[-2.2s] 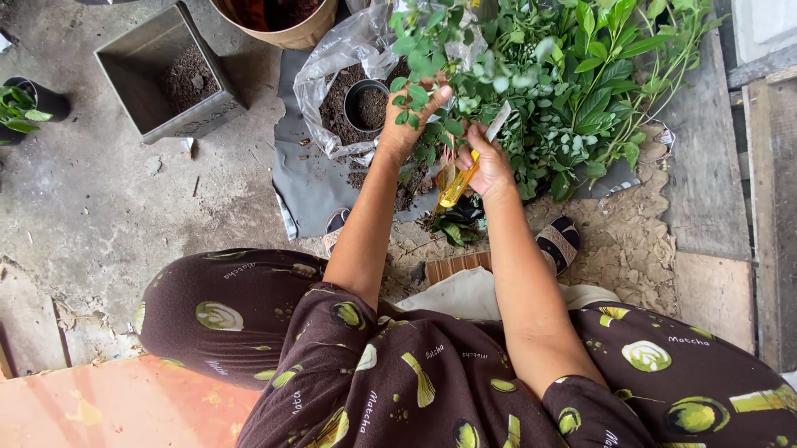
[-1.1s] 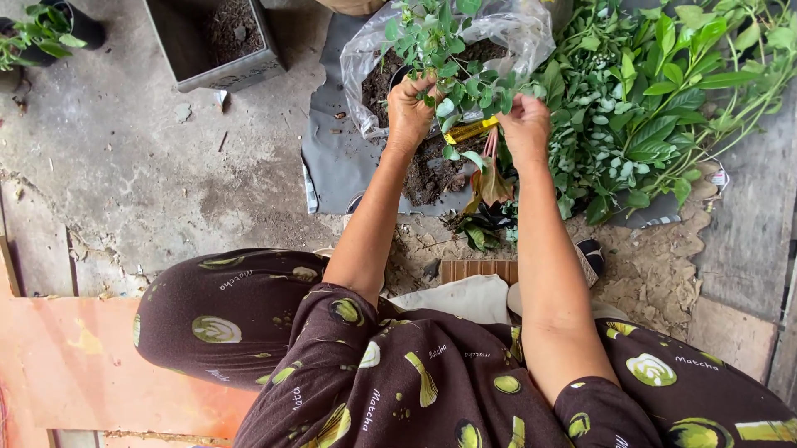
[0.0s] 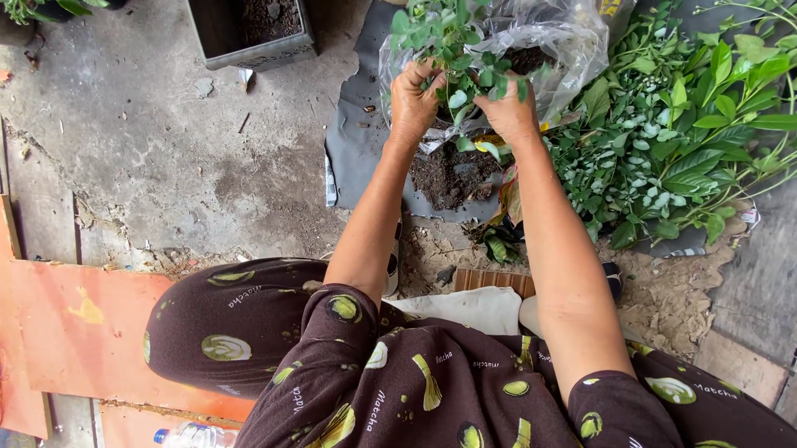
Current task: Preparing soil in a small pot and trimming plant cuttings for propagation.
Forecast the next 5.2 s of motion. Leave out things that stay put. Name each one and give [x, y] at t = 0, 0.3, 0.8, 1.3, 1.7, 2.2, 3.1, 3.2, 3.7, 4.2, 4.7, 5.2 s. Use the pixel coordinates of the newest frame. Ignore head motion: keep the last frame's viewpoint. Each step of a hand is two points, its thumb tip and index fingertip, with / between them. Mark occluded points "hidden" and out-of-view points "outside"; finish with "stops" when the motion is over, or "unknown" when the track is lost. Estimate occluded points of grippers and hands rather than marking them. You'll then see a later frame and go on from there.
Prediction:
leafy plant cuttings with small round leaves: [451, 47] [462, 51] [467, 64] [472, 76] [474, 85] [475, 87] [474, 80] stops
left hand: [447, 74]/[442, 63] [450, 75]/[450, 69] [454, 90]/[444, 83] [455, 104]/[449, 95] [455, 114]/[452, 102] [454, 118]/[455, 103] [453, 115]/[449, 103] [450, 112]/[450, 101] [440, 110]/[438, 102] [440, 105]/[441, 115] [438, 103]/[434, 107] [427, 93]/[413, 74]
right hand: [475, 96]/[479, 78] [467, 91]/[473, 74] [478, 94]/[480, 83] [480, 107]/[483, 98] [477, 114]/[478, 99] [476, 119]/[480, 100] [485, 123]/[493, 102] [490, 125]/[494, 104] [509, 134]/[519, 109] [548, 129]/[560, 117] [536, 125]/[544, 121] [547, 110]/[562, 98]

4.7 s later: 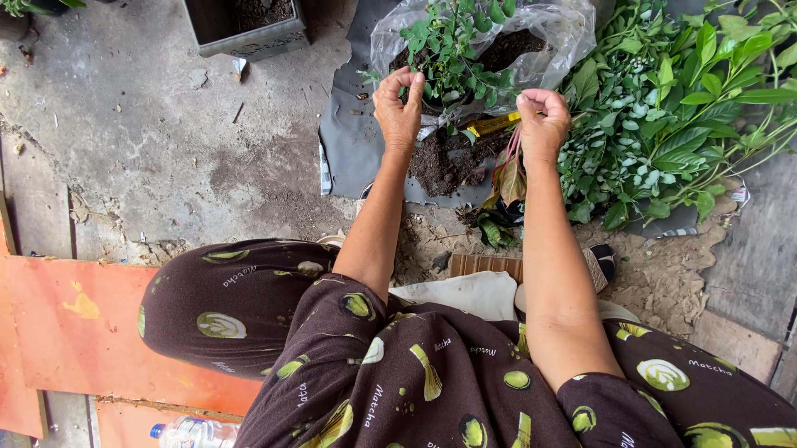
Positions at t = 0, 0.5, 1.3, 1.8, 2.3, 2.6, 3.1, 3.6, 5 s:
left hand: [421, 76]/[417, 81] [409, 64]/[394, 46] [413, 54]/[414, 46] [423, 75]/[416, 65] [429, 90]/[422, 77] [434, 98]/[430, 86] [435, 96]/[427, 78] [432, 95]/[430, 79] [418, 90]/[411, 77]
right hand: [519, 98]/[526, 93] [528, 81]/[542, 68] [481, 79]/[484, 69] [469, 116]/[473, 108] [461, 105]/[467, 85] [456, 105]/[461, 90] [459, 104]/[462, 92] [477, 104]/[480, 97] [485, 96]/[490, 92]

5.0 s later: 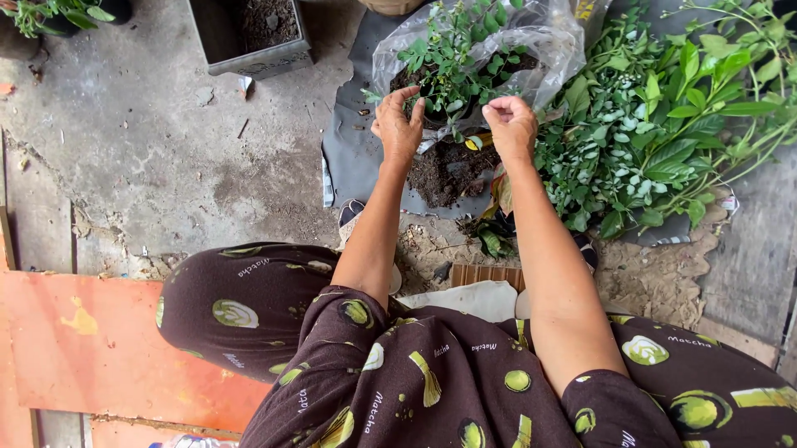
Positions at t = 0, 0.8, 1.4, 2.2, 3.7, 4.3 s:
left hand: [422, 102]/[415, 90] [414, 93]/[405, 82] [424, 103]/[416, 94] [420, 110]/[399, 91] [430, 166]/[439, 154] [425, 140]/[450, 125]
right hand: [485, 108]/[490, 104] [475, 102]/[484, 92] [476, 90]/[477, 74] [501, 108]/[507, 96] [473, 161]/[453, 154] [492, 130]/[458, 125]

